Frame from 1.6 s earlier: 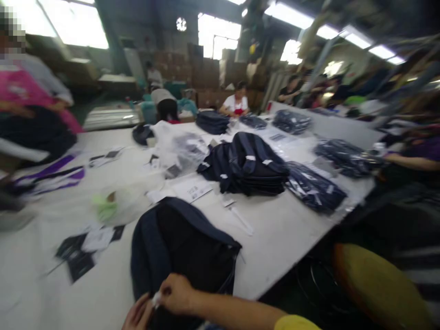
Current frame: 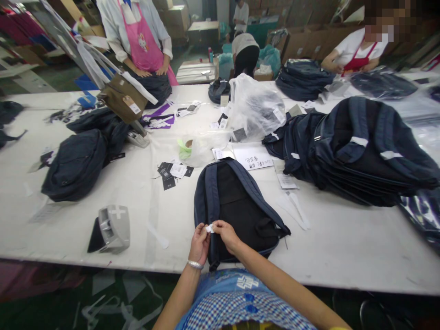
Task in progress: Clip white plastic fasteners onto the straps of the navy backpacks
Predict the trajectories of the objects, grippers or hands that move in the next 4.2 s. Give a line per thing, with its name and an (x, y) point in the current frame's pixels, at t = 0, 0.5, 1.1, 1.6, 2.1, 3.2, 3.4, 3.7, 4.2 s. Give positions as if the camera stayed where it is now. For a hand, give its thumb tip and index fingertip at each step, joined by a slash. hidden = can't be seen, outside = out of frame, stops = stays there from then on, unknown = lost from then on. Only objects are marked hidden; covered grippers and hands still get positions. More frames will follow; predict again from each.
navy backpack: (237, 213) (238, 211) (238, 212) (235, 211) (229, 213) (268, 227) (267, 223) (265, 217) (258, 213)
right hand: (213, 226)/(212, 228) (215, 227)/(215, 229) (215, 233)/(215, 233) (215, 225)/(217, 231) (244, 225)/(242, 221) (286, 162)/(280, 162) (277, 159)/(274, 157) (267, 149)/(266, 147) (259, 148)/(258, 149)

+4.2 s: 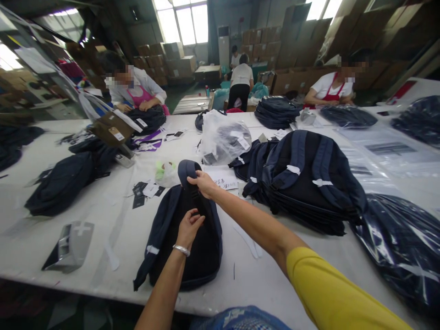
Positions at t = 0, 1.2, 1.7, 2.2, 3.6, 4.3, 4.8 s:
left hand: (205, 215)/(199, 208) (207, 219)/(209, 219) (212, 226)/(212, 225) (208, 229)/(207, 225) (212, 250)/(211, 250) (205, 251)/(210, 251) (204, 253)/(206, 250)
right hand: (184, 175)/(190, 174) (194, 188)/(194, 188) (207, 183)/(204, 185) (215, 237)/(215, 238) (216, 264)/(217, 264) (211, 269)/(210, 263) (213, 276)/(211, 262)

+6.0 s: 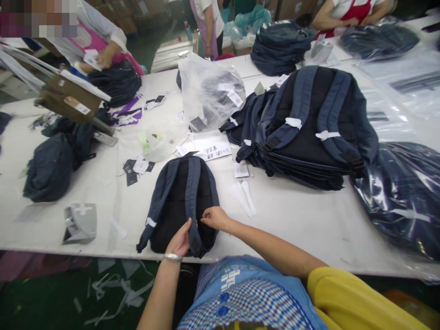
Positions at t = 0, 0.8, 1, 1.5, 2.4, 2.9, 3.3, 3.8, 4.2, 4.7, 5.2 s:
navy backpack: (184, 204) (178, 208) stops
white plastic fastener: (241, 199) (241, 199) (241, 199) (241, 199) (241, 199) (241, 199) (240, 194) (238, 197) (218, 220) (209, 229) (196, 227)
right hand: (202, 221)/(201, 222) (198, 227)/(199, 228) (198, 227)/(200, 227) (200, 226)/(203, 223) (205, 226)/(207, 227) (248, 196)/(250, 193) (240, 201)/(241, 199) (237, 198)/(233, 200) (228, 218)/(218, 215) (214, 231)/(215, 232) (203, 221)/(200, 224)

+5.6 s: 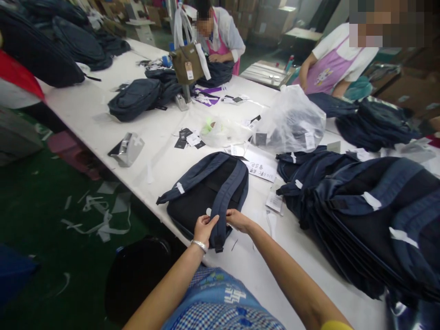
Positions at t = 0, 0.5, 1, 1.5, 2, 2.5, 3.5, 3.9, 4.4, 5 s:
white plastic fastener: (209, 213) (207, 212) (207, 213) (215, 211) (214, 214) (213, 217) (215, 217) stops
left hand: (217, 215)/(209, 215) (218, 214)/(217, 215) (217, 215)/(212, 212) (218, 216)/(212, 213) (213, 217)/(214, 214) (215, 218)/(213, 217) (213, 218)/(213, 215) (218, 218)/(216, 219) stops
right hand: (218, 219)/(219, 222) (219, 218)/(218, 220) (229, 222)/(224, 217) (225, 211)/(224, 212) (219, 214)/(218, 215) (218, 217)/(218, 218) stops

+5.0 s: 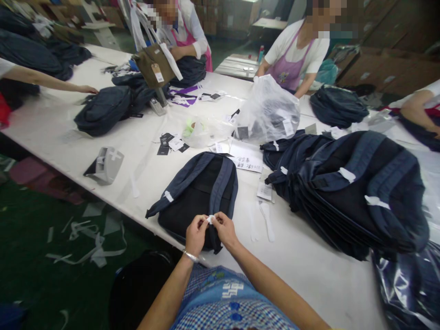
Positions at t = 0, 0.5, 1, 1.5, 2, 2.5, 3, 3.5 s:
right hand: (213, 217)/(213, 221) (216, 219)/(216, 221) (219, 217)/(214, 214) (215, 219)/(216, 219) (214, 219)/(211, 218) (218, 217)/(218, 212) (216, 223)/(213, 223) (216, 222)/(213, 221)

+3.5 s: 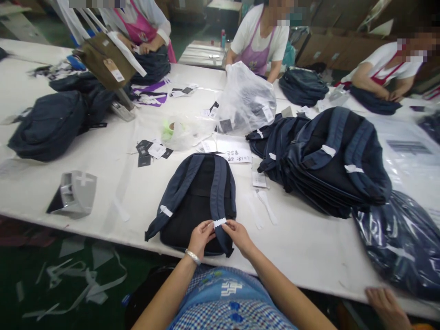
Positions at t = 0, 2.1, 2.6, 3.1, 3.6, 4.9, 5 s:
navy backpack: (198, 202) (190, 220) (186, 226) (179, 223) (182, 232) (189, 239) (191, 239)
white plastic fastener: (219, 223) (207, 236) stops
left hand: (214, 224)/(214, 222) (231, 208)/(232, 204) (208, 229)/(217, 219) (176, 239)/(183, 229) (177, 244)/(183, 237) (205, 249)/(208, 235) (208, 250)/(211, 236)
right hand: (223, 224)/(220, 223) (225, 242)/(228, 231) (215, 257)/(220, 244) (199, 251)/(199, 247) (181, 268)/(175, 261) (197, 260)/(202, 249) (201, 257)/(207, 248)

